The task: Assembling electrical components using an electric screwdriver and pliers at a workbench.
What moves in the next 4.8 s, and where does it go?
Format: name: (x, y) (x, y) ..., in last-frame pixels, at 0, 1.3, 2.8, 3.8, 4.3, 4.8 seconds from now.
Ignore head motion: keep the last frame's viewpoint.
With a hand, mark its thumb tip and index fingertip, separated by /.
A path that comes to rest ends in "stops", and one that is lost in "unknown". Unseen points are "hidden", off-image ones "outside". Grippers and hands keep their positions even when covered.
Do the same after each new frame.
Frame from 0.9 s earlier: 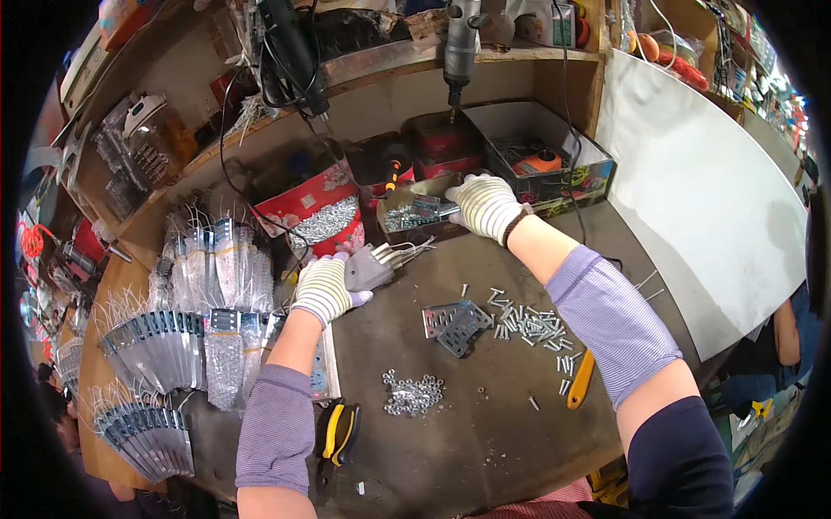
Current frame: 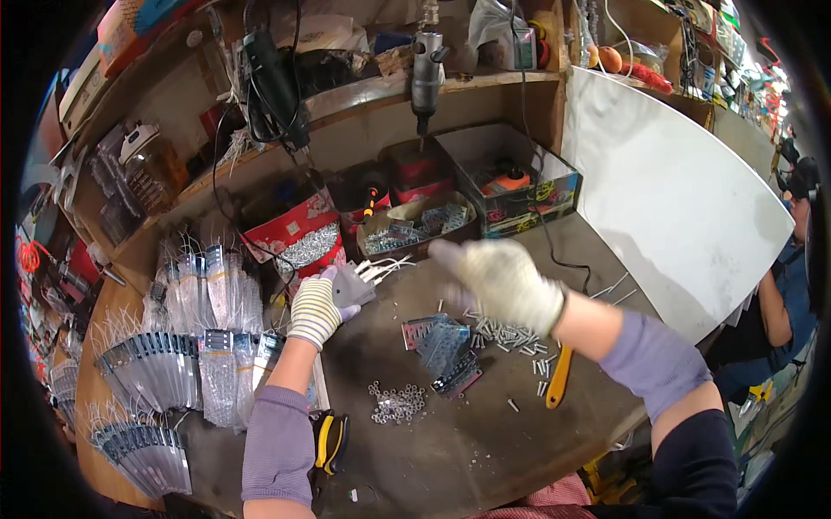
gray tapered heating plate with white wires: (351, 285) (295, 393) (482, 451) (474, 448) (472, 448) (483, 445)
green electric screwdriver: hidden (634, 360) (631, 333) (628, 408) (587, 411) (620, 329)
slotted metal bracket: hidden (469, 461) (490, 445) (484, 441) (481, 439) (491, 437)
left hand: (354, 309)/(332, 267) (320, 394)/(256, 363) (469, 453)/(471, 406) (463, 448)/(472, 411) (466, 445)/(471, 407) (477, 445)/(476, 406)
right hand: (444, 296)/(442, 248) (489, 452)/(490, 442) (638, 356)/(652, 326) (566, 439)/(556, 384) (575, 422)/(531, 363) (617, 336)/(628, 291)

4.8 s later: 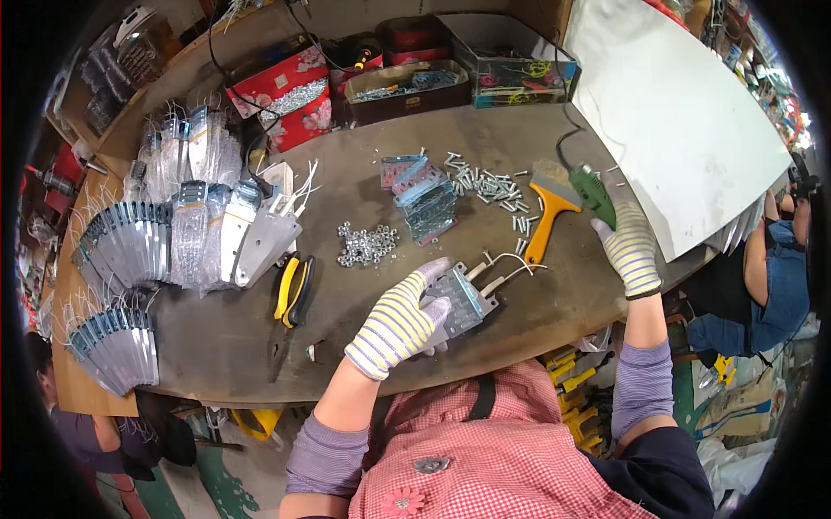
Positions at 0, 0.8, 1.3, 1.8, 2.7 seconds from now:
gray tapered heating plate with white wires: (448, 309) (427, 335) (434, 349) (397, 334) (401, 334)
green electric screwdriver: (599, 204) (610, 218) stops
slotted metal bracket: (457, 300) (430, 310) (436, 298) (388, 286) (389, 286)
left hand: (442, 306)/(442, 264) (429, 346)/(385, 283) (418, 340)/(452, 320) (354, 301)/(412, 305) (366, 308)/(411, 300)
right hand: (595, 216)/(608, 170) (456, 308)/(459, 294) (458, 290)/(462, 279) (523, 207)/(522, 200) (470, 268)/(460, 250)

